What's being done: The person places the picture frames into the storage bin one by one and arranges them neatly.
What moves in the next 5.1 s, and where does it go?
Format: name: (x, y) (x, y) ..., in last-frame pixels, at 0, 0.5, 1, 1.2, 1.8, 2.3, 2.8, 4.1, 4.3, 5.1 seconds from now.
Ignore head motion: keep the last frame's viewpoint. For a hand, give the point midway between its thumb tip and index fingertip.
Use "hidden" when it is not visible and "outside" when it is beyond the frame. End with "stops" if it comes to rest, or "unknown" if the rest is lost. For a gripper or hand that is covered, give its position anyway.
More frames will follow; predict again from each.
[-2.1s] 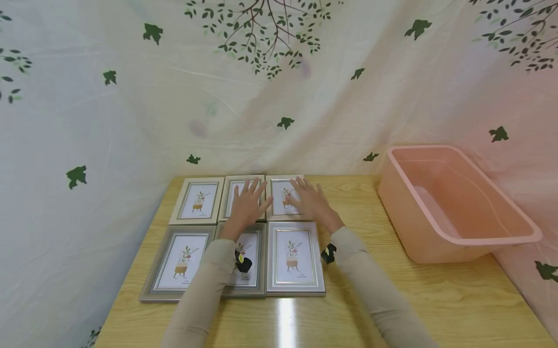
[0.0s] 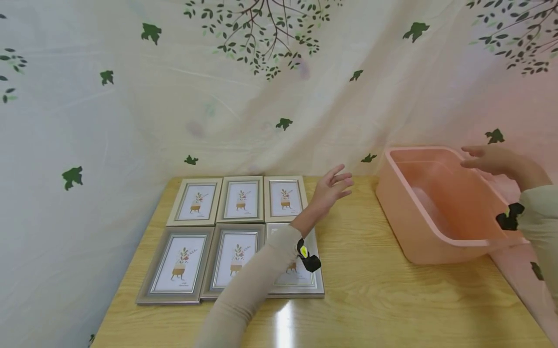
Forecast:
pink plastic storage bin: (451, 204) (451, 204) (440, 205) (428, 206) (405, 205) (386, 201) (365, 197) (355, 194) stops
left hand: (348, 172) (359, 183) (369, 192) (368, 192) (358, 186) (342, 183) (322, 180) (311, 179) (305, 180) (214, 173)

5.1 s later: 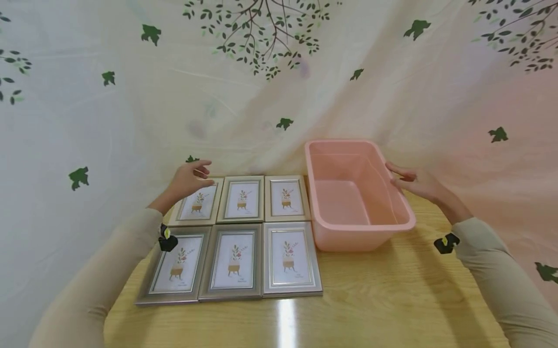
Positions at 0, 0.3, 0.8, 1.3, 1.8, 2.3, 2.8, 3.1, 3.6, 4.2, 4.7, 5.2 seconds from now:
cream picture frame: (197, 201) (197, 201) (197, 201) (197, 201) (197, 201) (197, 201) (198, 200) (197, 199) (198, 196) (198, 195) (198, 189) (199, 189)
left hand: (215, 172) (193, 175) (178, 186) (181, 194) (184, 197) (184, 197) (183, 196) (183, 193) (183, 187) (183, 183) (184, 176) (183, 175)

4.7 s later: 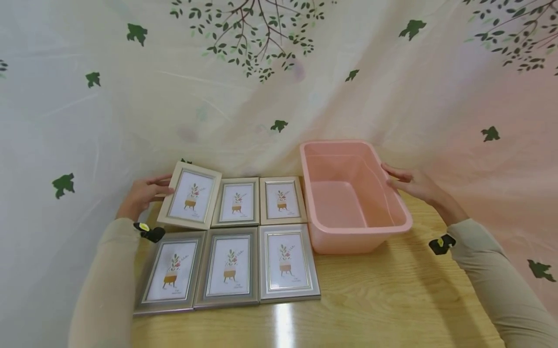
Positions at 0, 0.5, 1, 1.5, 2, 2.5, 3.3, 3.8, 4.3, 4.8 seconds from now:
cream picture frame: (191, 196) (192, 197) (192, 200) (192, 194) (203, 179) (222, 167) (257, 148) (277, 136) (299, 125) (315, 122)
left hand: (175, 182) (174, 181) (174, 184) (173, 179) (180, 167) (197, 156) (230, 139) (249, 126) (271, 118) (288, 111)

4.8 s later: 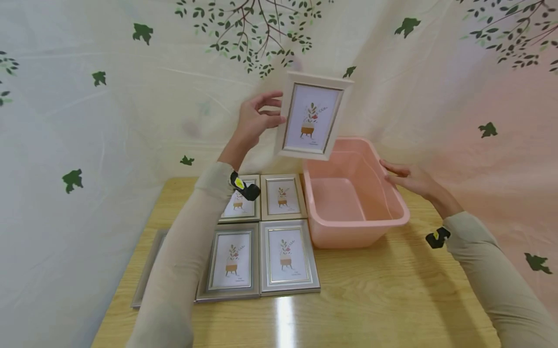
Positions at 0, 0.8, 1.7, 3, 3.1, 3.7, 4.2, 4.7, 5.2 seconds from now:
cream picture frame: (311, 117) (335, 131) (345, 145) (344, 162) (344, 163) (340, 168) (338, 167) stops
left hand: (286, 106) (313, 122) (327, 134) (331, 150) (332, 150) (332, 152) (330, 148) (324, 146) (322, 148)

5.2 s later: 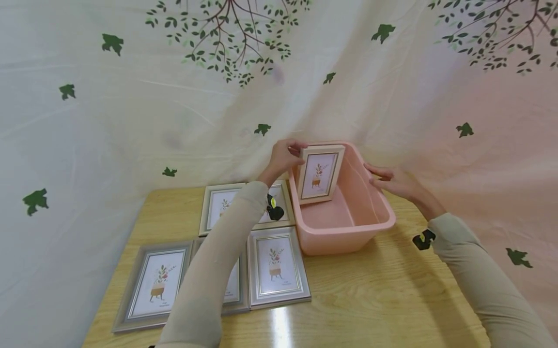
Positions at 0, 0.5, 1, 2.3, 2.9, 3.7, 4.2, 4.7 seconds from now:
left hand: (307, 154) (308, 152) (304, 148) (302, 147) (301, 144) (291, 145) (266, 152) (241, 166)

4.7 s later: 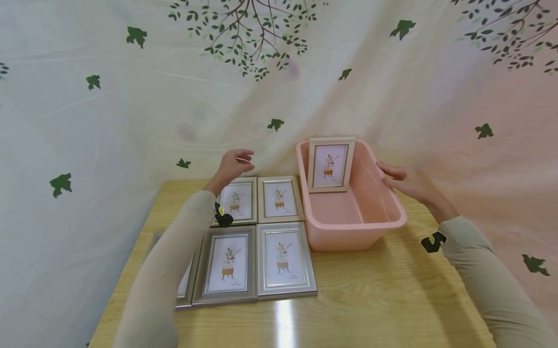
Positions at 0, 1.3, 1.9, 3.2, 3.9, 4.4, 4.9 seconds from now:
left hand: (254, 160) (217, 188) (218, 192) (219, 193) (217, 190) stops

